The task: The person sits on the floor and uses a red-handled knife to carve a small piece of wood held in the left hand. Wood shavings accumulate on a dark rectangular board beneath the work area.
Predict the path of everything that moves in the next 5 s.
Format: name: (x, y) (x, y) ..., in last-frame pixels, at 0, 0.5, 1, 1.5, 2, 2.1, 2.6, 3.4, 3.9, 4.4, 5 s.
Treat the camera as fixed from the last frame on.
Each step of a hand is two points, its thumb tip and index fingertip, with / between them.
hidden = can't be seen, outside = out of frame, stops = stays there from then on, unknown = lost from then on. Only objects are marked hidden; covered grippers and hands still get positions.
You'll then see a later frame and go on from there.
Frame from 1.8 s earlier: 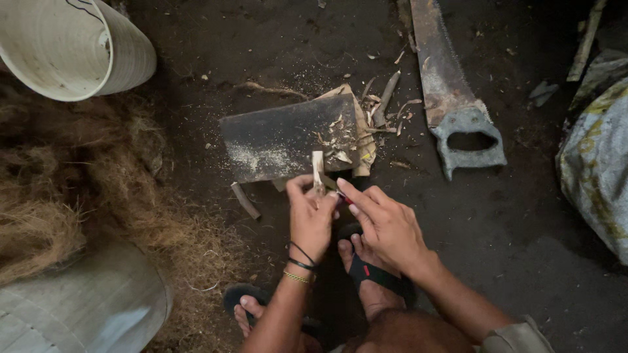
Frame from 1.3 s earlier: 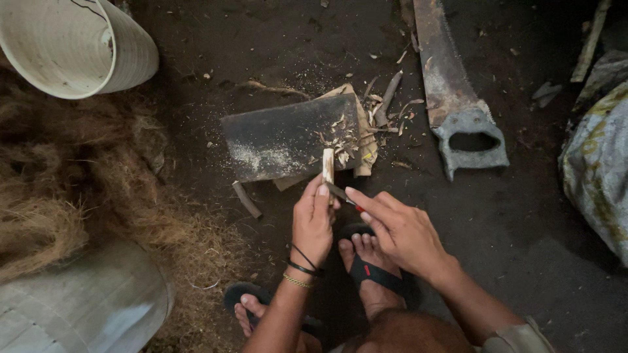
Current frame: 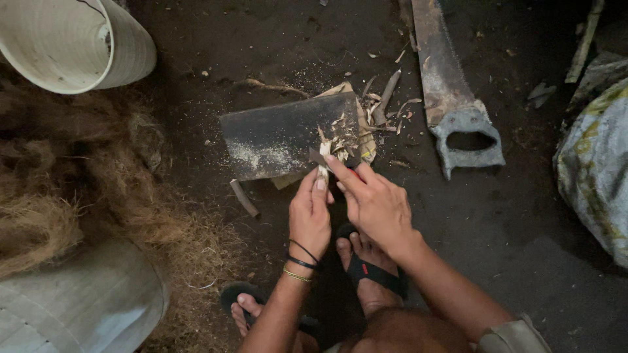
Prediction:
red-handled utility knife: (341, 174) (344, 190) (350, 186) (343, 161) (343, 158) (343, 161) (349, 189) (347, 180) (341, 159) (345, 174) (351, 188)
right hand: (343, 189)/(328, 157) (349, 204)/(336, 173) (355, 197)/(343, 166) (346, 170)/(337, 144) (351, 173)/(339, 143) (349, 170)/(338, 142) (356, 201)/(342, 172) (353, 192)/(340, 163) (345, 167)/(335, 142) (351, 186)/(339, 156) (356, 197)/(344, 169)

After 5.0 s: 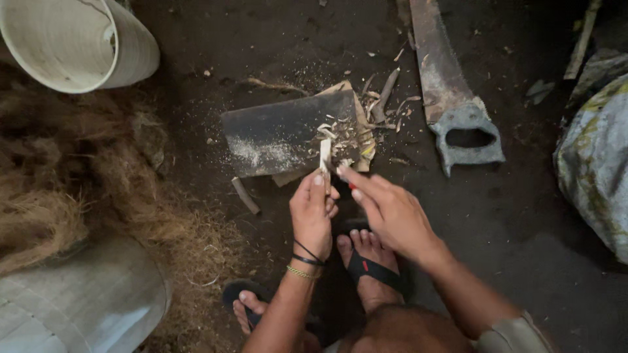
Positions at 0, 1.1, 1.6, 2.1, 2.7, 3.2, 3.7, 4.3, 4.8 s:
red-handled utility knife: (352, 186) (366, 179) (377, 167) (381, 156) (357, 175) (359, 181) (360, 161) (362, 170) (351, 154)
pale carved wood piece: (325, 165) (321, 167) (330, 172) (329, 161) (335, 160) (334, 152) (336, 153) (339, 150) (334, 153)
left hand: (318, 179)/(331, 172) (327, 185)/(329, 172) (310, 180)/(312, 163) (311, 181)/(313, 170) (332, 175)/(333, 175) (325, 168)/(327, 154) (332, 165)/(332, 153) (335, 164)/(335, 151) (332, 161)/(330, 148)
right hand: (357, 195)/(345, 168) (349, 185)/(348, 158) (355, 178)/(359, 153) (362, 159)/(369, 132) (363, 188)/(352, 156) (364, 192)/(353, 159) (362, 169)/(353, 138) (368, 178)/(355, 148) (355, 162)/(346, 133)

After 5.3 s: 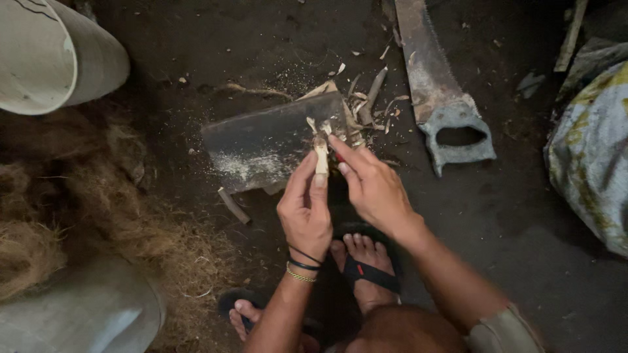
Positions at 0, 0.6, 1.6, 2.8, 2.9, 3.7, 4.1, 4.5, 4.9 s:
red-handled utility knife: (339, 158) (345, 179) (346, 166) (410, 164) (411, 170) (396, 195) (392, 196) (394, 189) (388, 186)
pale carved wood piece: (322, 161) (320, 158) (319, 155) (338, 192) (333, 196) (328, 209) (337, 199) (336, 198) (321, 204)
left hand: (319, 176)/(312, 155) (316, 172)/(312, 153) (315, 172)/(312, 152) (295, 196)/(317, 176) (290, 199)/(311, 175) (310, 202)/(306, 168) (347, 210)/(325, 163) (342, 211)/(314, 160) (321, 212)/(298, 173)
right hand: (346, 166)/(335, 136) (351, 189)/(338, 157) (350, 174)/(338, 143) (381, 188)/(388, 151) (381, 195)/(389, 155) (361, 237)/(372, 185) (357, 227)/(369, 183) (357, 221)/(370, 177) (351, 217)/(362, 172)

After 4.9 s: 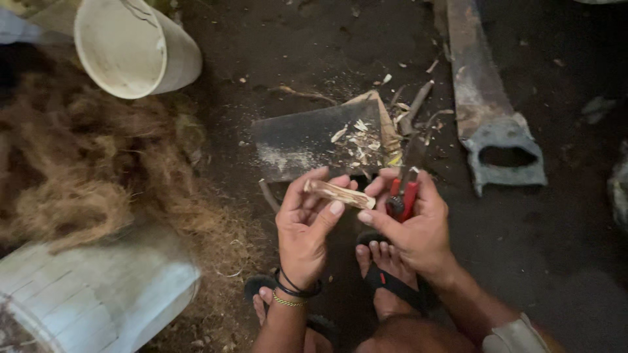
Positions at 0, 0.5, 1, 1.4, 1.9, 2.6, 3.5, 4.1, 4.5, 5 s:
red-handled utility knife: (405, 189) (401, 181) (481, 198) (488, 197) (559, 258) (386, 179) (374, 191) (379, 186) (372, 163) (367, 163)
pale carved wood piece: (339, 194) (334, 194) (433, 174) (419, 150) stops
short bark-covered stick: (269, 196) (269, 196) (269, 196) (284, 172) (245, 146) (327, 139) (326, 115) (341, 112) (345, 109) (336, 132)
left hand: (340, 204)/(324, 167) (317, 193)/(320, 169) (286, 189)/(284, 180) (317, 188)/(299, 180) (291, 167)/(291, 155) (368, 176)/(365, 149) (358, 170)/(357, 143) (363, 170)/(360, 143) (359, 167)/(358, 140) (355, 164)/(356, 141)
right hand: (367, 214)/(382, 173) (377, 195)/(379, 169) (445, 201)/(460, 188) (463, 196)/(474, 186) (534, 266)/(542, 230) (389, 189)/(389, 160) (376, 201)/(376, 176) (382, 192)/(377, 167) (376, 169)/(371, 141) (368, 167)/(366, 140)

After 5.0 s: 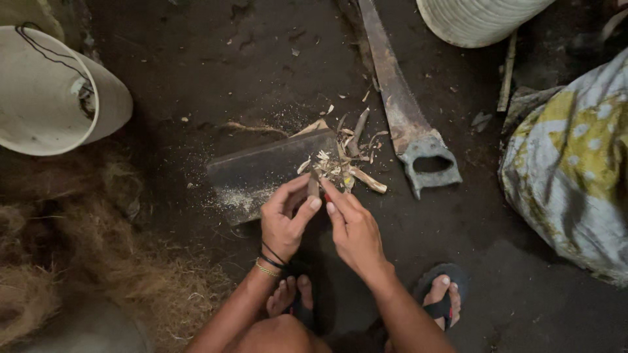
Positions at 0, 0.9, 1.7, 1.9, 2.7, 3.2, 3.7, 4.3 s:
red-handled utility knife: (329, 200) (333, 200) (333, 198) (333, 224) (326, 190) (327, 192) (327, 210) (329, 216)
right hand: (331, 204)/(324, 177) (337, 206)/(330, 180) (337, 203)/(332, 180) (335, 229)/(330, 204) (328, 195)/(326, 171) (329, 200)/(326, 176) (328, 215)/(326, 190) (329, 223)/(326, 198)

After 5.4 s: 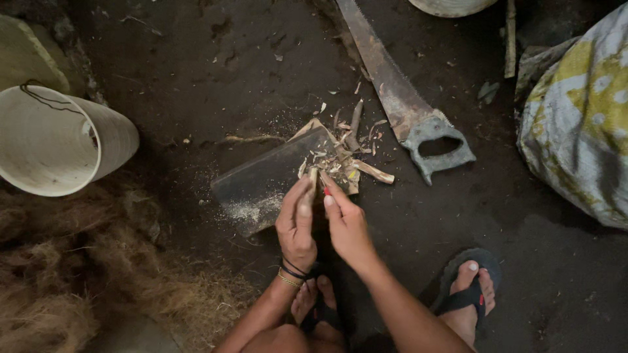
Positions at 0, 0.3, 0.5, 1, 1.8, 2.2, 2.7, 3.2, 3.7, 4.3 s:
red-handled utility knife: (327, 192) (326, 204) (328, 222) (329, 208) (328, 197) (328, 209) (325, 186) (327, 195) stops
right hand: (328, 197)/(327, 175) (328, 210)/(323, 186) (332, 228)/(323, 202) (332, 215)/(324, 189) (330, 203)/(325, 179) (331, 216)/(324, 192) (327, 191)/(322, 168) (331, 202)/(325, 175) stops

